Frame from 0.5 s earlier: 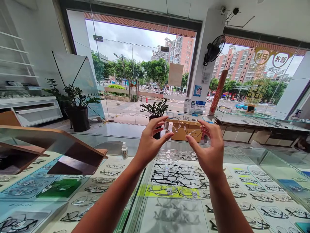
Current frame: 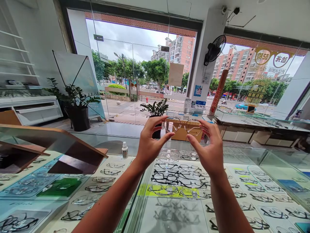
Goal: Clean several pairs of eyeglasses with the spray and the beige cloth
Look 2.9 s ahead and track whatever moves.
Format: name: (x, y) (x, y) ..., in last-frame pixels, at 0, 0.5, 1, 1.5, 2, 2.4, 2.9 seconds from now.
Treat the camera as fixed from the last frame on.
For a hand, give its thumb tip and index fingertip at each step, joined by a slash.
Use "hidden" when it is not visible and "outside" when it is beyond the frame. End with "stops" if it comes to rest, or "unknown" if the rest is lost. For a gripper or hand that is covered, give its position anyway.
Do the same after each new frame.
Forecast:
thin metal-framed eyeglasses: (184, 127) (184, 126) (182, 128) (181, 129) (182, 145) (183, 142) (178, 132)
left hand: (173, 134)/(167, 117) (174, 135)/(168, 118) (175, 136)/(167, 120) (174, 135)/(168, 121) (174, 149)/(178, 134) (175, 144)/(174, 128) (181, 135)/(178, 137)
right hand: (190, 135)/(198, 121) (190, 134)/(198, 120) (187, 135)/(195, 122) (190, 133)/(192, 123) (184, 146)/(183, 146) (184, 141)/(184, 143) (180, 138)/(176, 135)

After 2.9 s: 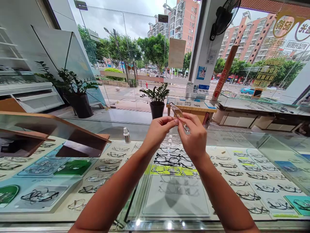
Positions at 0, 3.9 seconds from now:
right hand: (181, 123)/(177, 120) (256, 108)/(241, 129)

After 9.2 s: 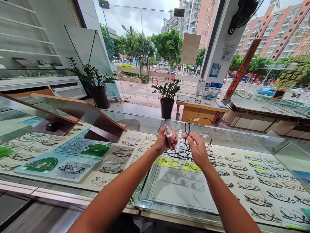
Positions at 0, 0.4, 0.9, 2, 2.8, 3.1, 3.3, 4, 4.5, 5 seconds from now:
small spray bottle: (169, 136) (174, 137) (176, 137) (144, 124) stops
beige cloth: (153, 141) (153, 141) (153, 141) (153, 141) (153, 141) (158, 137) (158, 138) (160, 129) (166, 132) (173, 135)
left hand: (167, 124)/(172, 139) (177, 132)/(174, 142) (179, 134)/(175, 145) (147, 126)/(146, 124) (157, 131)/(155, 131) (164, 137)/(157, 141) (160, 137)/(157, 139) (155, 123)/(156, 124) (165, 124)/(165, 124) (173, 126)/(177, 129)
right hand: (188, 137)/(183, 138) (184, 139)/(178, 143) (191, 135)/(184, 138) (194, 133)/(188, 134) (194, 133)/(188, 134) (193, 133)/(187, 135) (192, 134)/(187, 136) (193, 133)/(187, 135) (191, 134)/(186, 137) (185, 138)/(179, 142)

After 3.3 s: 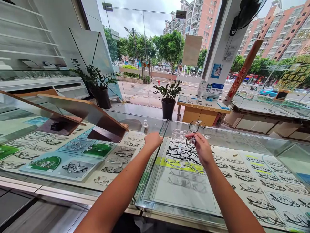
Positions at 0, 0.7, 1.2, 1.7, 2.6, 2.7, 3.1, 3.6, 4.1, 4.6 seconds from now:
black round-framed eyeglasses: (193, 134) (193, 133) (192, 134) (184, 138) (182, 140) (182, 141) stops
beige cloth: (160, 138) (163, 130) (170, 133) (178, 135) stops
left hand: (161, 138)/(159, 140) (157, 123)/(158, 125) (167, 125)/(167, 125) (175, 126)/(179, 130) (185, 138)/(183, 137) (185, 138)/(182, 138) (180, 133)/(182, 140) (180, 132)/(181, 138) (181, 132)/(181, 138) (177, 127)/(181, 134)
right hand: (194, 135)/(189, 136) (195, 134)/(189, 136) (194, 135)/(188, 137) (187, 139)/(181, 143) (183, 141)/(180, 146) stops

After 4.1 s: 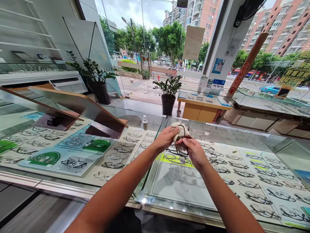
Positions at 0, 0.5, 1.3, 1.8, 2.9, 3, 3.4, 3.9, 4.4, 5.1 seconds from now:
black round-framed eyeglasses: (182, 138) (182, 140) (181, 138) (183, 125) (188, 133) (189, 132) (188, 132) (187, 132) (188, 132) (184, 141)
beige cloth: (180, 132) (180, 132) (172, 154) (179, 143) (183, 147) (186, 146) (182, 148) (180, 147) (180, 135) (177, 140)
left hand: (181, 129)/(181, 134) (177, 123)/(182, 130) (176, 136)/(178, 145) (181, 136)/(185, 134) (188, 138)/(189, 139) (187, 139)/(189, 139) (190, 139)/(190, 138) (189, 142)/(187, 140) (180, 128)/(181, 134) (181, 138)/(180, 137)
right hand: (182, 139)/(178, 143) (183, 139)/(178, 142) (190, 143)/(188, 146) (189, 127)/(187, 127) (189, 133)/(188, 134) (190, 132)/(188, 133) (189, 132)/(187, 134) (188, 132)/(186, 134) (191, 131)/(189, 134) (183, 140)/(185, 144)

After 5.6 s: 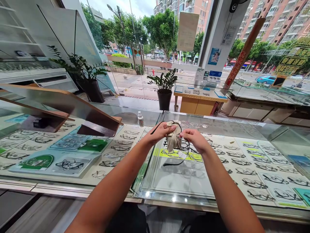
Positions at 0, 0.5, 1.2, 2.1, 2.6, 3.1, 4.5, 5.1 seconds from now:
black round-framed eyeglasses: (180, 135) (179, 135) (180, 134) (190, 127) (178, 137) (176, 133) (190, 126) (189, 125)
beige cloth: (173, 137) (173, 137) (175, 135) (165, 132) (160, 144) (167, 145) (179, 141) (180, 141)
left hand: (178, 128)/(174, 134) (180, 126)/(174, 132) (180, 126)/(177, 131) (166, 116)/(171, 122) (168, 127)/(170, 136) (173, 133)/(177, 138) (181, 126)/(182, 132) (185, 130)/(184, 136)
right hand: (179, 134)/(181, 139) (178, 134)/(180, 139) (180, 132)/(180, 136) (189, 126)/(190, 131) (185, 137)/(190, 144) (181, 131)/(185, 137) (190, 126)/(190, 128) (190, 127)/(189, 128)

